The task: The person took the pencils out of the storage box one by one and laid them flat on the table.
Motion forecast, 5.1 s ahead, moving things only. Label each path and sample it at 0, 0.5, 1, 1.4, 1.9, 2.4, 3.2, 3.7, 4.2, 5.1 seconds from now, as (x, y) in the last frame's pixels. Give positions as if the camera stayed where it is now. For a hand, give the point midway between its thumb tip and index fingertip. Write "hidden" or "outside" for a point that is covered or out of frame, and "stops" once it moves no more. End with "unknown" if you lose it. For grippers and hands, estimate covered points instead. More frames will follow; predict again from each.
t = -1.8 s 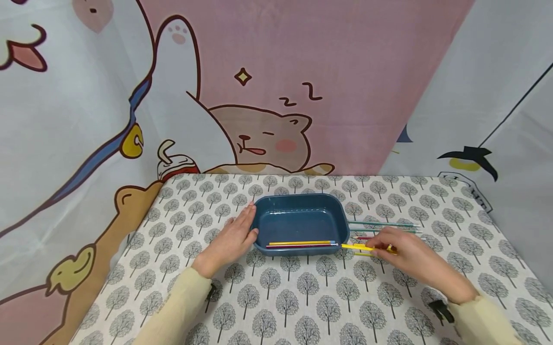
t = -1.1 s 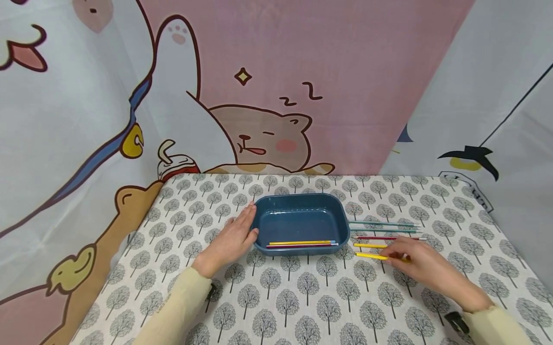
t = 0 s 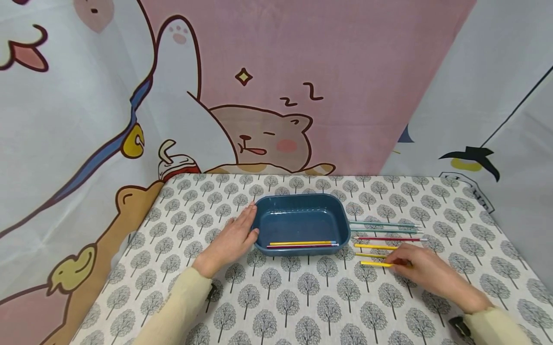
right hand: (394, 267) (393, 269) (393, 271) (393, 271) (395, 262) (380, 243) (327, 226) (302, 226) (294, 229) (291, 241)

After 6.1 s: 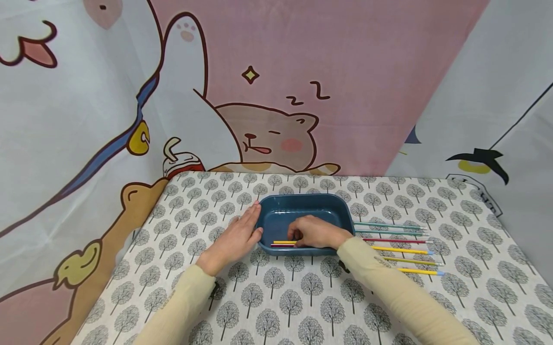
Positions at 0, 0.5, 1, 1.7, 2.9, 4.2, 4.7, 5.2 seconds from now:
yellow pencil with blue cap: (308, 242) (308, 242) (310, 239) (312, 229) (335, 226) (380, 239) (392, 251) (400, 260)
right hand: (298, 246) (300, 245) (301, 243) (301, 232) (324, 228) (369, 241) (381, 251) (389, 261)

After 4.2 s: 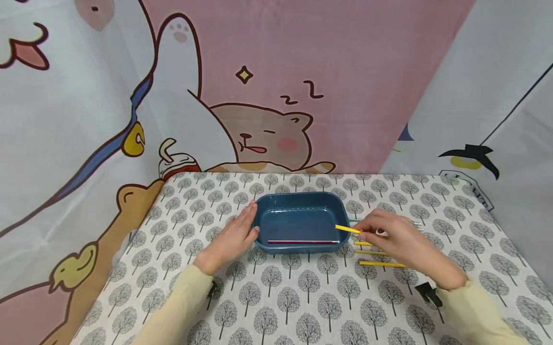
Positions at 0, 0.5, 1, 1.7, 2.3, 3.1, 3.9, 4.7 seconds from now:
yellow pencil with blue cap: (374, 235) (386, 247) (394, 255) (400, 269) (402, 274) stops
right hand: (363, 237) (376, 247) (383, 257) (389, 270) (389, 275) (386, 277) stops

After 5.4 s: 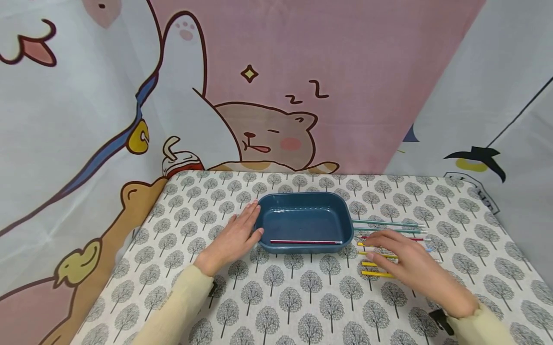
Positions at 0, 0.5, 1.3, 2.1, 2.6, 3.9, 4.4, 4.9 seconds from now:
right hand: (371, 252) (340, 238) (302, 228) (293, 231) (292, 238) (297, 242) (298, 240) (299, 235)

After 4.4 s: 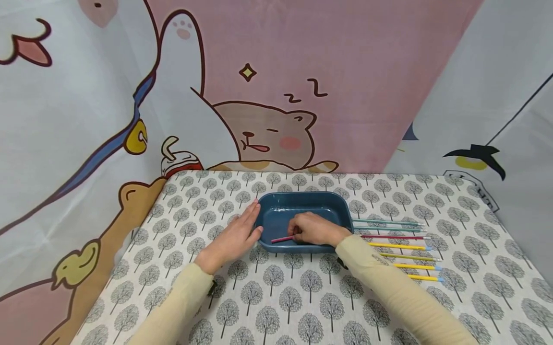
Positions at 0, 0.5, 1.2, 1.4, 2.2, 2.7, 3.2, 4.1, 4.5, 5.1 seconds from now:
red pencil: (306, 235) (307, 232) (311, 224) (312, 221) (320, 217) (334, 219) (347, 225) (366, 237) (375, 244) (388, 252)
right hand: (298, 240) (298, 235) (301, 224) (302, 222) (311, 218) (326, 220) (340, 226) (360, 238) (368, 245) (381, 254)

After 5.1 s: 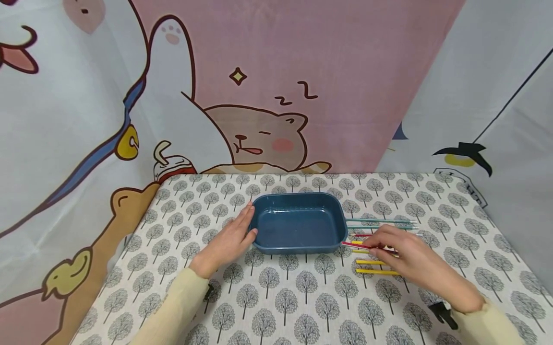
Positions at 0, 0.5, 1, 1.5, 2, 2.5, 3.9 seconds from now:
red pencil: (380, 250) (388, 259) (395, 268) (397, 279) (399, 282) stops
right hand: (374, 252) (380, 261) (387, 271) (389, 280) stops

